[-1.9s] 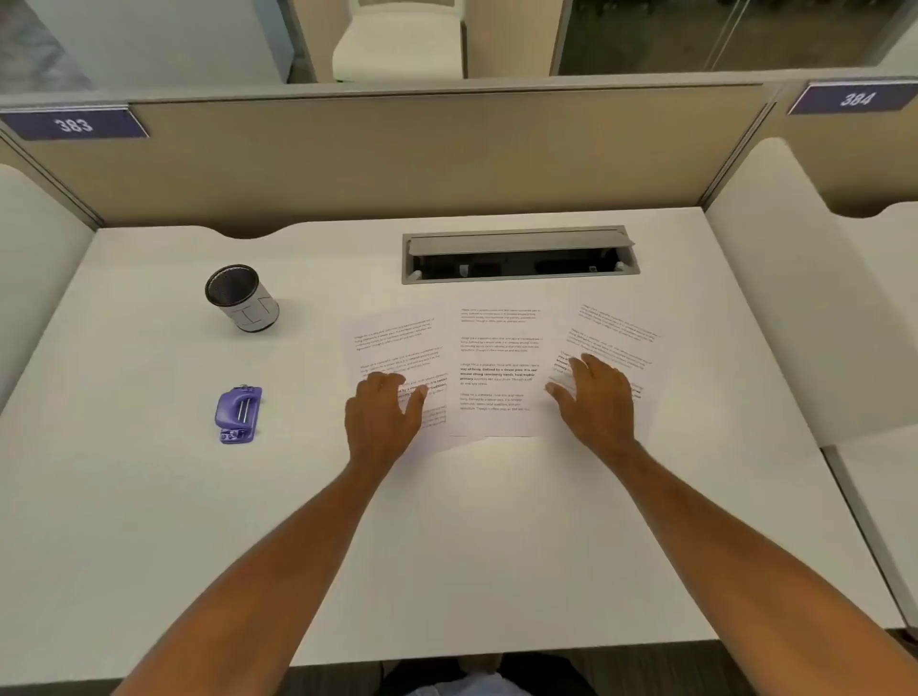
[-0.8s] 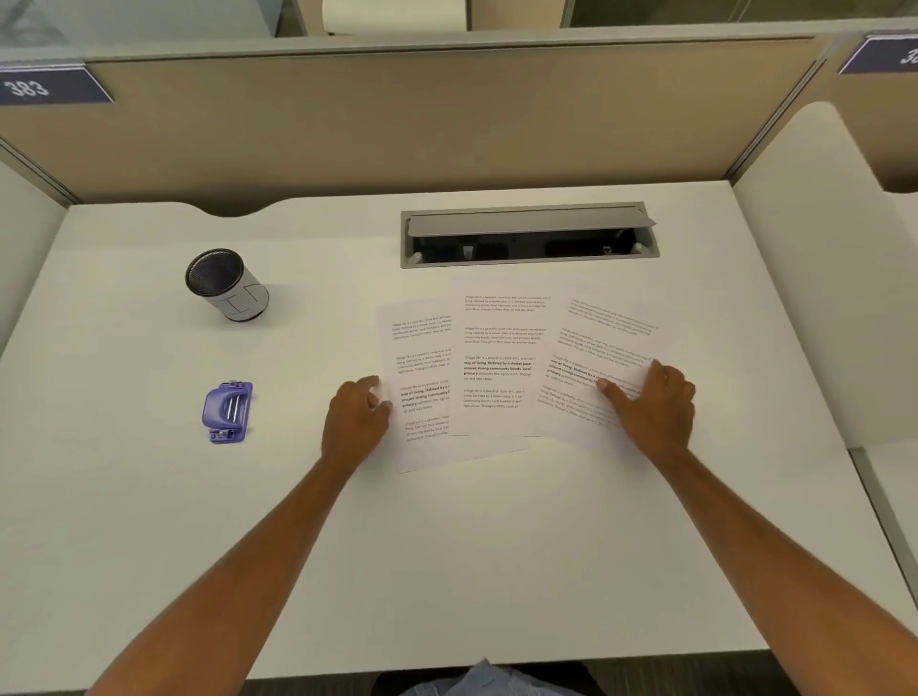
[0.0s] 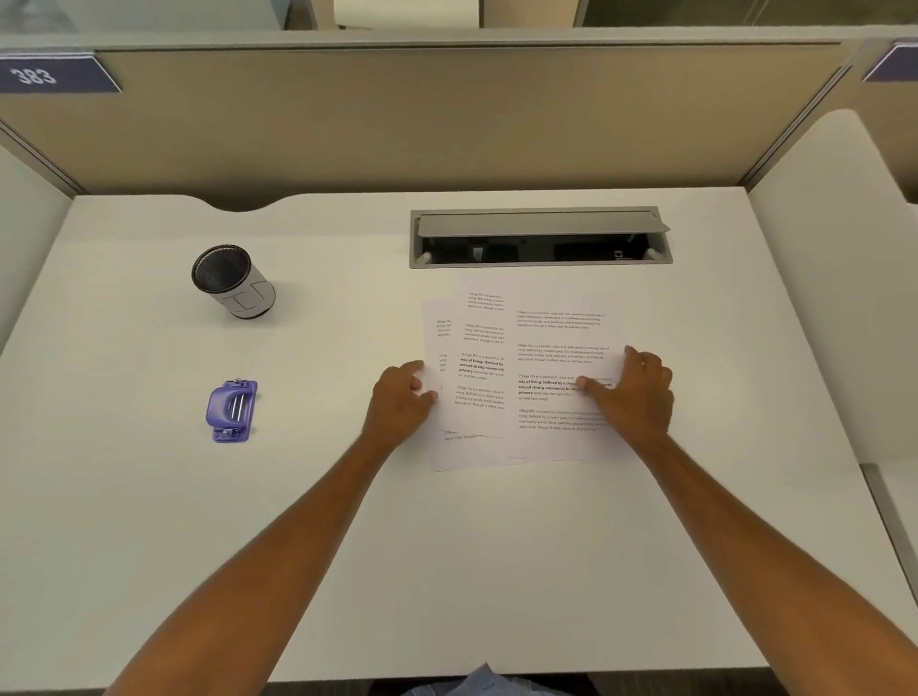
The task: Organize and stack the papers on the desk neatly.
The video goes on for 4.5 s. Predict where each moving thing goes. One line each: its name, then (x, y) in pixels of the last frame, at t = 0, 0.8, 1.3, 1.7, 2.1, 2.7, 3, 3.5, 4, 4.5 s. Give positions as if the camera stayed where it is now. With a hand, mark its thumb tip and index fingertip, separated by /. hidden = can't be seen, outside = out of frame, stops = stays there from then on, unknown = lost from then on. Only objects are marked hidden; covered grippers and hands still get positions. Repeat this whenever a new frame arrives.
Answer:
stack of printed white papers: (525, 376) (514, 368) (514, 369) (513, 370) (515, 365) (504, 359) (499, 354) (507, 331) (509, 337) (515, 340)
left hand: (430, 392)/(419, 365) (441, 373)/(446, 359) (451, 415)/(460, 388) (453, 422)/(462, 397) (454, 422)/(465, 395) (448, 380)/(428, 363) (452, 368)/(450, 347) (455, 344)/(454, 316) (457, 345)/(453, 317) (464, 341)/(461, 318)
right hand: (580, 382)/(628, 360) (551, 361)/(581, 354) (558, 378)/(591, 369) (550, 372)/(585, 364) (552, 355)/(572, 347) (556, 366)/(557, 347) (553, 364)/(554, 337) (561, 352)/(563, 319) stops

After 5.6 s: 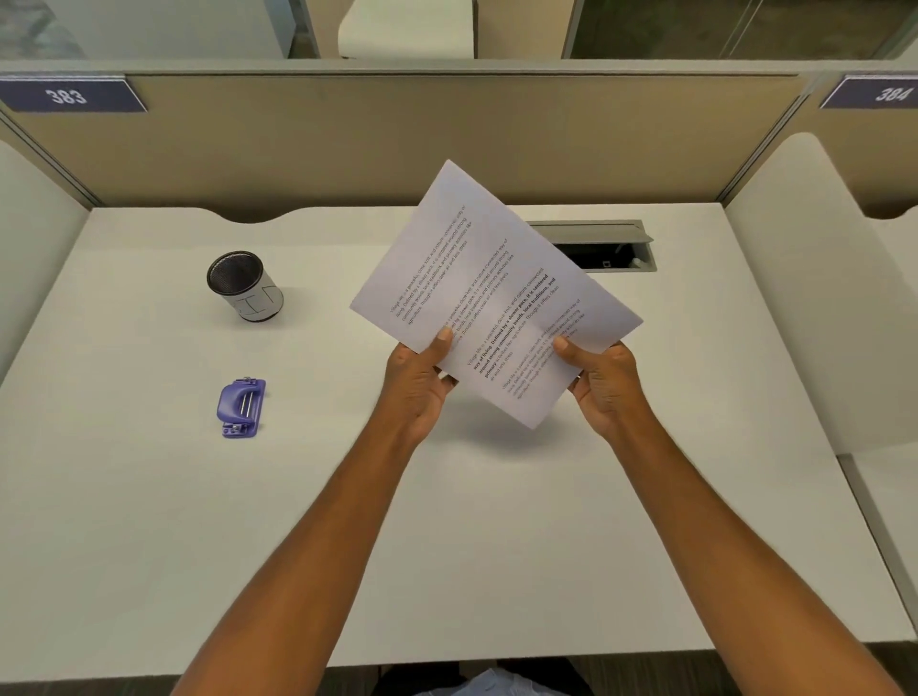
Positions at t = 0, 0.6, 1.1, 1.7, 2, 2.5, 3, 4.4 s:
stack of printed white papers: (491, 294) (500, 346) (500, 360) (497, 366) (483, 340) (499, 308) (510, 333) (449, 305)
left hand: (455, 335)/(442, 306) (442, 336)/(438, 323) (440, 363)/(432, 346) (436, 364)/(430, 344) (418, 352)/(410, 334) (443, 361)/(428, 335) (423, 360)/(422, 348) (432, 343)/(420, 317)
right hand: (553, 347)/(569, 316) (563, 358)/(573, 337) (558, 375)/(569, 349) (552, 384)/(560, 358) (570, 370)/(574, 359) (536, 351)/(546, 325) (547, 349)/(554, 327) (551, 374)/(556, 358)

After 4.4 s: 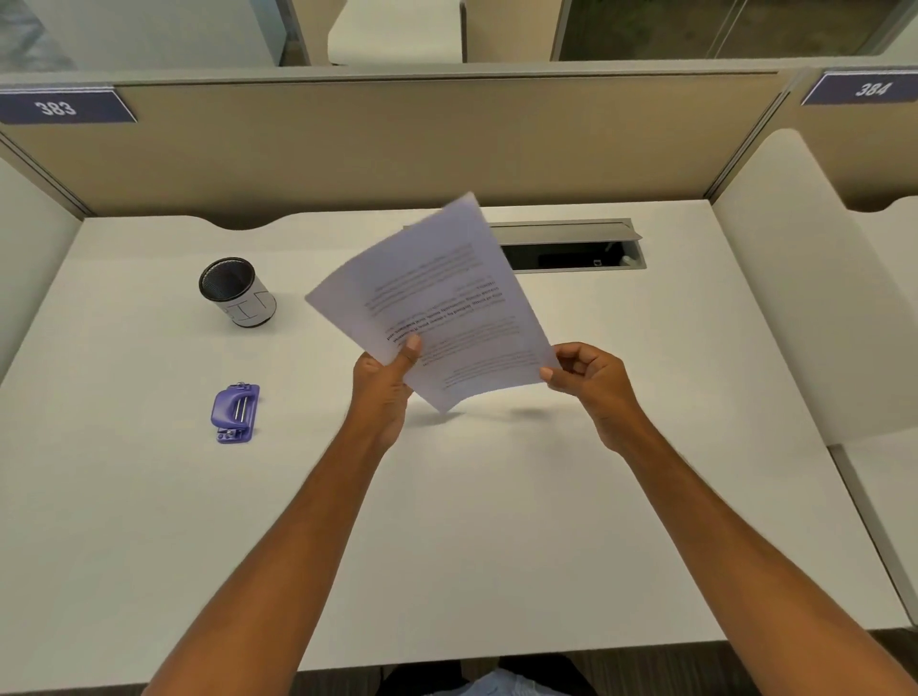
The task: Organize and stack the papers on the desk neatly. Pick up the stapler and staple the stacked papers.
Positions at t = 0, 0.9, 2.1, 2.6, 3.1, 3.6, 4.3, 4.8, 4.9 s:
stack of printed white papers: (439, 306) (490, 334) (487, 358) (497, 309) (496, 360) (514, 377) (498, 393) stops
left hand: (422, 344)/(410, 318) (399, 344)/(387, 329) (418, 363)/(411, 347) (441, 371)/(434, 350) (473, 407)/(471, 397) (416, 413)/(410, 408) (246, 394)/(241, 382) (224, 405)/(215, 396) (222, 406)/(218, 399)
right hand: (541, 372)/(546, 356) (563, 351)/(571, 334) (557, 383)/(560, 361) (540, 367)/(542, 347) (526, 380)/(533, 366) (547, 388)/(550, 372) (532, 397)/(534, 381) stops

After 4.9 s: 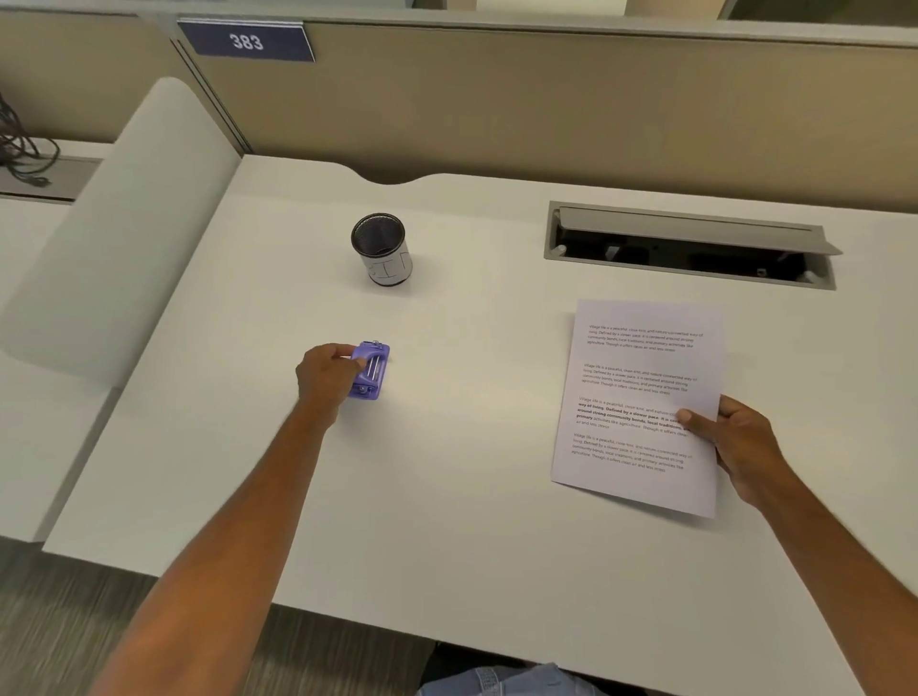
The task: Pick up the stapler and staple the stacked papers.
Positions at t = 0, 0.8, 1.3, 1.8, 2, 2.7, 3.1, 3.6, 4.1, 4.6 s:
stack of printed white papers: (641, 403) (672, 399) (703, 418) (699, 430) (694, 429) (673, 426) (672, 427) (665, 430) stops
purple hole punch (stapler): (366, 369) (480, 374) (577, 391) (602, 406) (601, 406) (599, 407) (599, 407) (602, 408) (598, 406) (594, 407)
left hand: (358, 362)/(353, 353) (474, 369)/(471, 364) (571, 387)/(565, 384) (597, 402)/(590, 398) (598, 403)/(593, 400) (597, 404)/(590, 401) (599, 405)/(590, 403) (618, 393)/(590, 402) (610, 399)/(577, 397) (600, 400)/(577, 400)
right hand: (676, 415)/(681, 397) (710, 417)/(713, 398) (747, 436)/(747, 416) (744, 445)/(743, 426) (737, 445)/(738, 426) (716, 441)/(715, 420) (714, 439)/(712, 422) (744, 421)/(764, 420) (754, 433)/(763, 439) (750, 433)/(755, 439)

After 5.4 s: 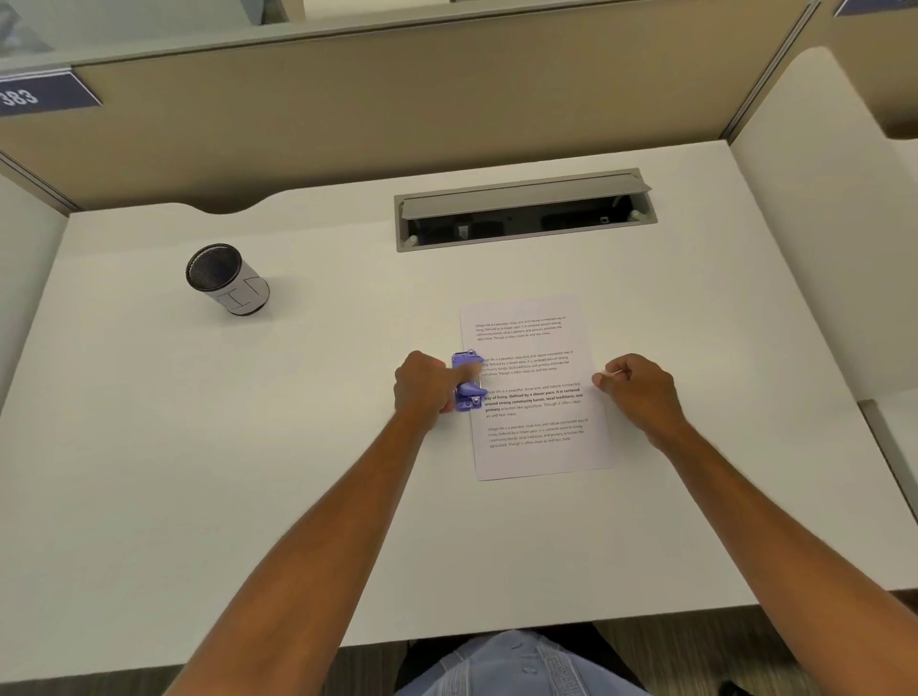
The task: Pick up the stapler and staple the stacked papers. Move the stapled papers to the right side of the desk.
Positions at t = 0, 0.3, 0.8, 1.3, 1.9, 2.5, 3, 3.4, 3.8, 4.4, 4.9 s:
stack of printed white papers: (532, 385) (532, 385) (532, 385) (535, 387) (540, 382) (578, 372) (616, 355) (662, 338) (712, 318) (720, 296) (722, 296)
left hand: (478, 366)/(442, 380) (472, 425)/(434, 429) (480, 462)/(448, 457) (479, 464)/(450, 451) (481, 460)/(452, 453) (488, 431)/(498, 434) (535, 387)/(536, 386) (587, 361)/(582, 359) (645, 336)/(643, 335) (689, 319)/(682, 318) (694, 319)/(691, 315)
right hand: (598, 376)/(607, 376) (602, 402)/(614, 393) (589, 417)/(609, 406) (578, 408)/(605, 395) (589, 404)/(591, 397) (634, 401)/(638, 390) (680, 390)/(680, 378) (728, 366)/(733, 355) (773, 338)/(780, 328) (806, 303)/(812, 295) (791, 299)/(808, 305)

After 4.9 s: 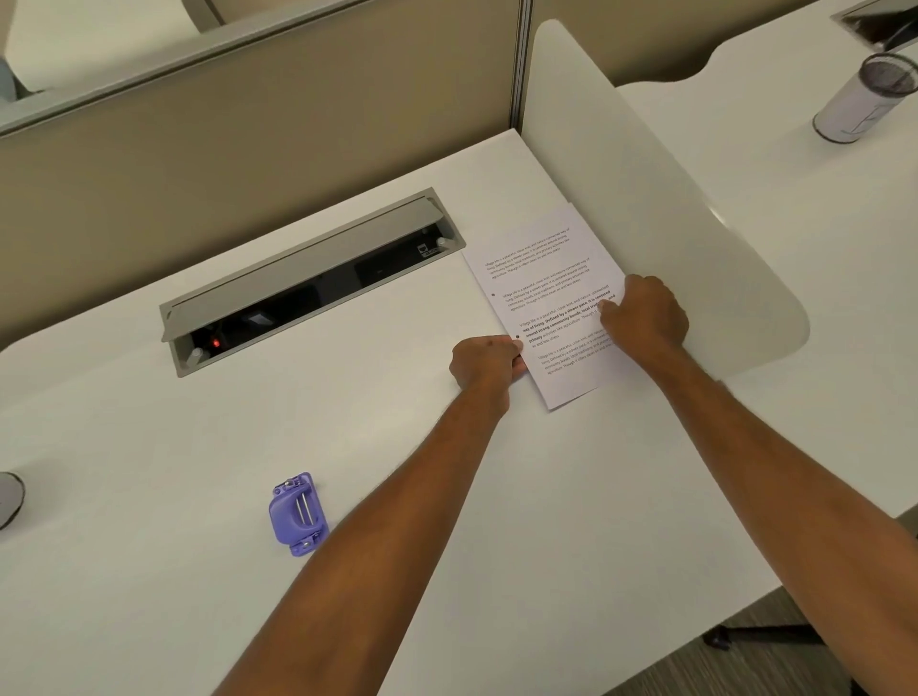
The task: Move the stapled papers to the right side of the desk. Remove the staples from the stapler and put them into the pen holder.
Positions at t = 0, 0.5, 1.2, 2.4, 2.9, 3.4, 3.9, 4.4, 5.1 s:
purple hole punch (stapler): (297, 514) (297, 514) (297, 514) (301, 514) (307, 514) (285, 512) (136, 582) (14, 646) (11, 660)
left hand: (522, 353)/(517, 351) (518, 344)/(505, 360) (449, 398)/(452, 409) (273, 545)/(283, 544) (285, 538)/(292, 545) (247, 551)/(260, 547) (81, 634)/(71, 631) outside outside
right hand: (610, 301)/(629, 299) (608, 305)/(630, 293) (492, 361)/(508, 330) (309, 520)/(302, 520) (321, 518)/(314, 521) (297, 522)/(290, 525) (142, 588)/(139, 587) (10, 665)/outside (4, 686)/(10, 685)

